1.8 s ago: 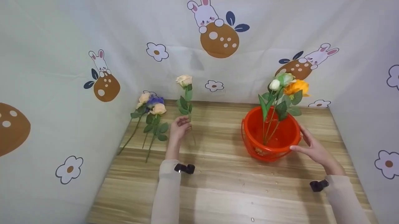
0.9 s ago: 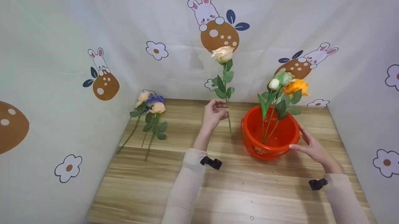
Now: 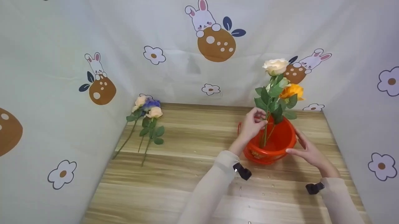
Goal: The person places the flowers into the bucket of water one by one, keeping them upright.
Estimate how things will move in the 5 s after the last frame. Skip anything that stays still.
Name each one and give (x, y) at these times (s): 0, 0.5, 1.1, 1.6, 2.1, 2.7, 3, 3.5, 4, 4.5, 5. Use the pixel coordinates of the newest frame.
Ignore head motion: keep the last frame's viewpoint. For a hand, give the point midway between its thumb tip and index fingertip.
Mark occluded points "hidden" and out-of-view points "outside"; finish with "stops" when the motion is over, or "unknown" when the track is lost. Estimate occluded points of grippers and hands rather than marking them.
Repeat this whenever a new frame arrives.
cream rose with leafy stem: (271, 97) (284, 111) (290, 125) stops
peach rose with leafy stem: (152, 131) (152, 131) (152, 131) (152, 131) (152, 131) (152, 131) (152, 131) (153, 131) (156, 130) (163, 114) (177, 99)
left hand: (264, 119) (272, 133) (269, 139) (251, 118) (187, 110) (144, 135) (142, 144) (149, 147) (156, 143) (164, 130) (179, 119)

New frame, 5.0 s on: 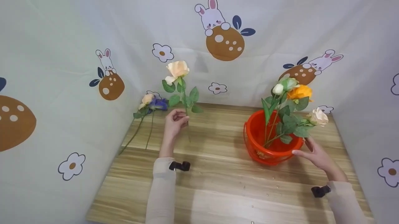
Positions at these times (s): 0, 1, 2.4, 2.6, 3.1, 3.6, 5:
peach rose with leafy stem: (184, 97) (240, 78) (272, 105) (275, 108) (272, 112) stops
left hand: (185, 116) (239, 104) (267, 127) (270, 129) (271, 134) (260, 126) (154, 116)

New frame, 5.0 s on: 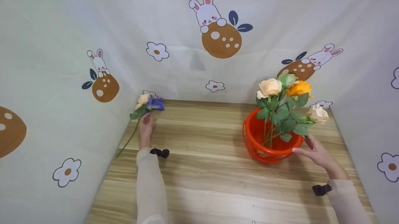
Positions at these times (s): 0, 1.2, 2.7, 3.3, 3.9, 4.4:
blue iris flower: (152, 111) (156, 116) (160, 104) (167, 102) (180, 104) (197, 104)
left hand: (150, 117) (155, 128) (161, 124) (166, 121) (176, 119) (189, 117)

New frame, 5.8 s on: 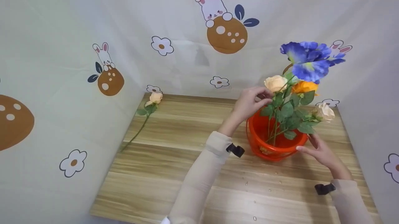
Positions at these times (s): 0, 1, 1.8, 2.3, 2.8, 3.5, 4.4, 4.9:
blue iris flower: (292, 78) (298, 112) (298, 118) stops
peach rose with long, sparse stem: (148, 116) (148, 116) (148, 116) (148, 116) (148, 116) (148, 116) (152, 125) (157, 124)
left hand: (271, 100) (281, 136) (262, 119) (227, 107) (184, 107) (140, 122) (146, 135) (152, 134)

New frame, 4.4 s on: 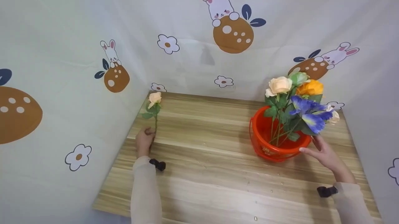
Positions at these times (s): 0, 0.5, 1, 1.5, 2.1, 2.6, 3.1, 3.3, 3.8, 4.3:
peach rose with long, sparse stem: (156, 122) (161, 122) (165, 120) (166, 118) (174, 103) (188, 93) (203, 87) (213, 83) (241, 77) (266, 78)
left hand: (149, 132) (155, 131) (165, 132) (166, 128) (175, 118) (187, 113) (202, 110) (211, 109) (240, 106) (263, 107)

